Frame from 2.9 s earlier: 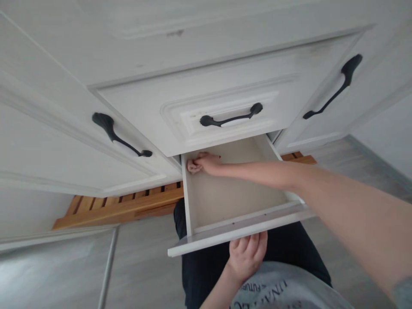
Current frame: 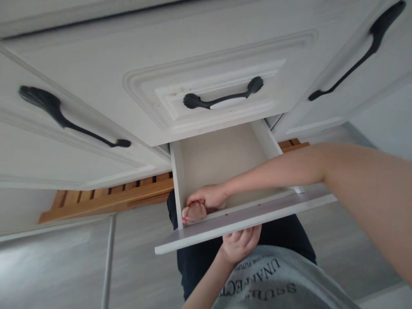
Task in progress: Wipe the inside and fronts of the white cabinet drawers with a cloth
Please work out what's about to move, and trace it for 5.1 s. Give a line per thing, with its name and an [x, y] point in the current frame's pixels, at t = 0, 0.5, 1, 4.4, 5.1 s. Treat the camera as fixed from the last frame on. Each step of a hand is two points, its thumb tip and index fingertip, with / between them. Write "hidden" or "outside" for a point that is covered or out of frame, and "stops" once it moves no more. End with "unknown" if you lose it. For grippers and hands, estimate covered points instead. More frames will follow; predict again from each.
pink patterned cloth: [194, 213] [260, 192] [281, 185] [321, 173] [282, 132]
white drawer with black handle: [229, 189] [228, 192] [226, 191] [225, 167] [219, 151]
left hand: [255, 230]/[259, 225] [255, 231]/[261, 227] [253, 228]/[260, 223] [231, 182]/[241, 169] [223, 162]/[233, 145]
right hand: [202, 212]/[190, 213] [268, 193]/[263, 193] [280, 187]/[274, 188] [331, 166]/[329, 164] [293, 131]/[298, 122]

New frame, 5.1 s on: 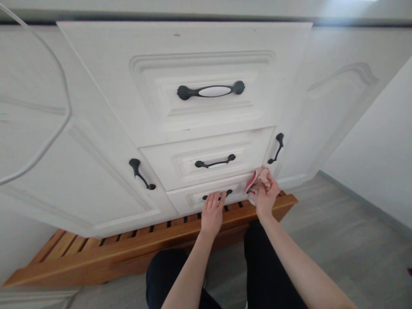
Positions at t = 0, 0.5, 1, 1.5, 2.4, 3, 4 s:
pink patterned cloth: [257, 183] [255, 181] [212, 185] [180, 204] [198, 209] [247, 189] [228, 190]
left hand: [218, 208]/[225, 193] [217, 210]/[224, 195] [228, 300]/[233, 276] [229, 282]/[227, 276] [231, 283]/[228, 279] [234, 285]/[231, 279] [229, 284]/[227, 281]
right hand: [262, 182]/[266, 177] [254, 183]/[267, 174] [205, 196]/[208, 182] [179, 217]/[163, 214] [208, 209]/[197, 217] [231, 196]/[224, 193] [233, 198]/[221, 195]

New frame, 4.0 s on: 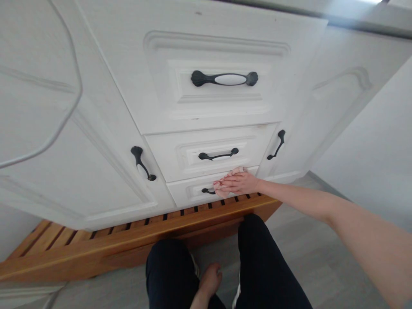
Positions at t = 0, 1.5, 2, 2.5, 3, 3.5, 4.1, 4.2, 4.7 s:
pink patterned cloth: [228, 183] [181, 206] [254, 193] [250, 215] [243, 250] [242, 251] [242, 240] [240, 240] [243, 253]
right hand: [231, 191]/[221, 188] [181, 212]/[177, 205] [244, 196]/[239, 198] unknown

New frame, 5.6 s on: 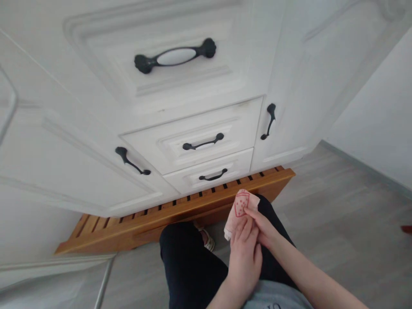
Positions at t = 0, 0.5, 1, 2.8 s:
pink patterned cloth: [241, 212] [247, 216] [263, 219] [244, 232]
left hand: [256, 247]/[261, 226] [252, 228]/[243, 210] [246, 212]/[232, 195] unknown
right hand: [243, 210]/[240, 211] [249, 216]/[242, 204] [270, 210]/[256, 204] [249, 223]/[239, 215]

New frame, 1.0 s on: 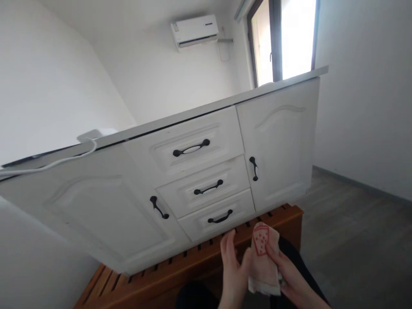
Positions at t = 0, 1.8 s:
pink patterned cloth: [264, 256] [244, 266]
right hand: [266, 243]/[258, 241] [248, 257]/[239, 249]

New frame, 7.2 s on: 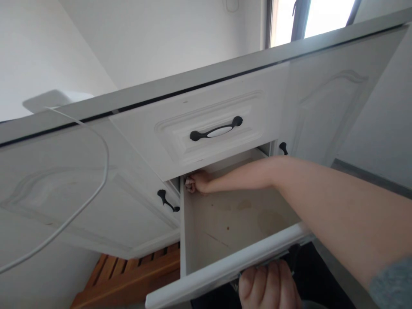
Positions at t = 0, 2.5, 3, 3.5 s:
pink patterned cloth: [191, 185] [246, 198] [242, 181] [265, 225]
white drawer with black handle: [238, 230] [245, 223] [244, 220] [241, 223]
right hand: [189, 187]/[192, 190] [247, 191]/[240, 196] [251, 177]/[244, 180] [271, 230]/[264, 230]

